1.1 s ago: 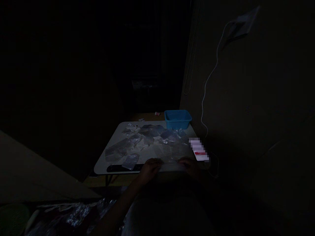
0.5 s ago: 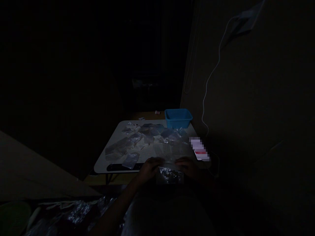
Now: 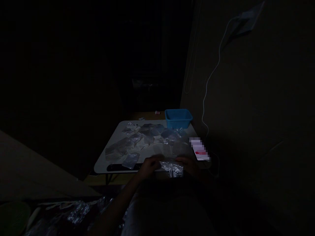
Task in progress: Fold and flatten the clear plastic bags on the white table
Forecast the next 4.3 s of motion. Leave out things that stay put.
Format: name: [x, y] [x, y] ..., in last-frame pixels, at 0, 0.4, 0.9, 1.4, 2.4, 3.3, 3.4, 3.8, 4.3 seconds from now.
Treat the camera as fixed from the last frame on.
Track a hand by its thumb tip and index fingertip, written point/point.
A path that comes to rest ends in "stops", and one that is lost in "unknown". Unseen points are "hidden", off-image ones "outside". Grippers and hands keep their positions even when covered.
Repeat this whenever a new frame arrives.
clear plastic bag: [171, 168] [169, 158] [168, 156] [168, 154] [167, 154] [165, 156] stops
left hand: [159, 162]/[163, 160] [159, 156]/[163, 154] [157, 152]/[159, 148] [156, 155]/[156, 148] [151, 161]/[152, 162] [154, 166]/[156, 165] [154, 165]/[156, 164] [154, 166]/[155, 167] [150, 162]/[152, 155]
right hand: [179, 163]/[175, 161] [177, 156]/[178, 162] [177, 156]/[177, 159] [178, 156]/[177, 148] [182, 159]/[180, 153] [178, 159]/[178, 155] [178, 159]/[178, 155] [180, 160]/[179, 155] [177, 163]/[174, 157]

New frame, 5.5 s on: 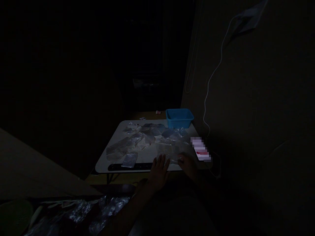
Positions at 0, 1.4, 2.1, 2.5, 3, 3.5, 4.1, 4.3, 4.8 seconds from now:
left hand: [169, 171]/[170, 159] [164, 168]/[164, 155] [174, 174]/[173, 159] [167, 175]/[165, 158] [169, 175]/[165, 158] [171, 156]/[169, 149] [167, 158]/[165, 149] stops
right hand: [179, 160]/[177, 156] [181, 159]/[180, 156] [170, 168]/[169, 158] [178, 164]/[177, 157] [173, 162]/[173, 153] [175, 161]/[175, 153] [167, 156]/[167, 149] [166, 156]/[166, 149] [173, 155]/[174, 147]

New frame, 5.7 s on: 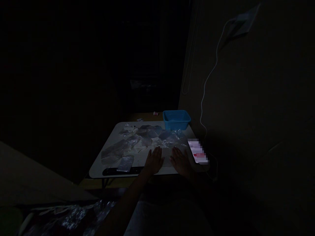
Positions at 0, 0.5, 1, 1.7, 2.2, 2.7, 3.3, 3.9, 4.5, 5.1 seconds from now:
left hand: [163, 158]/[162, 149] [163, 159]/[162, 149] [163, 158]/[162, 149] [169, 162]/[167, 152] [162, 160]/[161, 151] [161, 160]/[161, 151] [160, 158]/[159, 150] [171, 165]/[170, 155] [169, 179]/[174, 166] [167, 173]/[172, 166]
right hand: [171, 157]/[171, 150] [163, 160]/[162, 151] unknown

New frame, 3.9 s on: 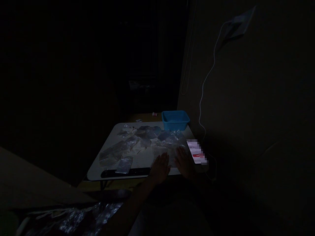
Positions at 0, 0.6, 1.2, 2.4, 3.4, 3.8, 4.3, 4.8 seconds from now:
left hand: [170, 166]/[169, 156] [168, 180]/[173, 167] [166, 174]/[171, 167] [156, 150]/[158, 149] [156, 163]/[156, 160] [156, 163]/[159, 159] [156, 160]/[157, 158] [156, 156]/[158, 150]
right hand: [175, 159]/[175, 149] [176, 158]/[175, 149] [178, 157]/[176, 150] [176, 149]/[171, 152] [171, 158]/[171, 157] [170, 158]/[171, 158] [172, 157]/[171, 157] [175, 154]/[174, 149]

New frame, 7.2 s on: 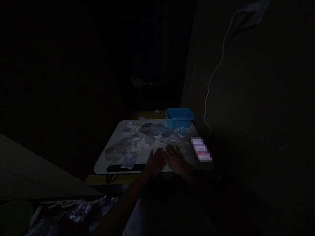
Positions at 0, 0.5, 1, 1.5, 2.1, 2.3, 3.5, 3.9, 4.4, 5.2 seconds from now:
clear plastic bag: [172, 154] [173, 154] [173, 154] [171, 155] [172, 155] [172, 155] [171, 155] [171, 155] [169, 157] [164, 152]
left hand: [166, 161]/[166, 153] [165, 161]/[166, 152] [165, 160]/[166, 153] [163, 161]/[164, 151] [163, 160]/[164, 151] [163, 160]/[164, 151] [163, 160]/[164, 151] [162, 161]/[165, 149] [158, 160]/[160, 147] [161, 147]/[161, 148]
right hand: [165, 156]/[161, 150] [187, 148]/[186, 149] [185, 147]/[182, 144] [163, 159]/[164, 150] [178, 156]/[179, 148] [180, 156]/[180, 148] [177, 157]/[178, 149] [179, 153]/[178, 148] [169, 154]/[168, 150] [167, 152]/[169, 153]

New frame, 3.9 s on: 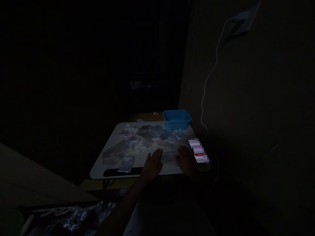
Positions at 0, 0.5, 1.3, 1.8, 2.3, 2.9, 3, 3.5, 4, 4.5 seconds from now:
clear plastic bag: [169, 157] [167, 159] [162, 155] [162, 154] [162, 152] [163, 158] stops
left hand: [160, 163]/[163, 151] [156, 162]/[158, 149] [159, 149]/[159, 150] [162, 152]/[162, 155] [160, 152]/[162, 154] [160, 154]/[162, 154] [159, 154]/[162, 154] [161, 152]/[162, 150] [158, 152]/[160, 148] [161, 154]/[161, 153]
right hand: [177, 155]/[176, 150] [167, 156]/[166, 152] [165, 154]/[166, 155] [165, 153]/[165, 155] [166, 153]/[166, 155] [168, 152]/[165, 151] [169, 150]/[164, 151] [167, 154]/[164, 152] [167, 151]/[165, 153] [167, 151]/[168, 156]

